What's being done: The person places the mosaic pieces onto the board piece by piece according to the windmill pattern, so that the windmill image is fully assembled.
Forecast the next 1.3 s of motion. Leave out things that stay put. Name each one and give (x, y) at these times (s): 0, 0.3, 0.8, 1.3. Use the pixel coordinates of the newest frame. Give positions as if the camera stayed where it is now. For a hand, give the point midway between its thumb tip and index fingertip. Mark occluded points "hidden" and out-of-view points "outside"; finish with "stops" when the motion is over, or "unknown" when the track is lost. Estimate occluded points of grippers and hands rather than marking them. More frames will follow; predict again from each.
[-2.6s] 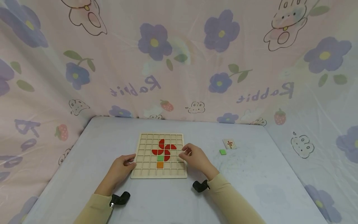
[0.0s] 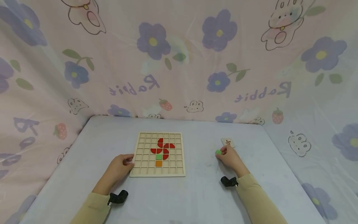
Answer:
green square mosaic tile: (218, 152) (210, 151) (177, 155) (161, 166)
right hand: (221, 155) (213, 153) (180, 156) (164, 167)

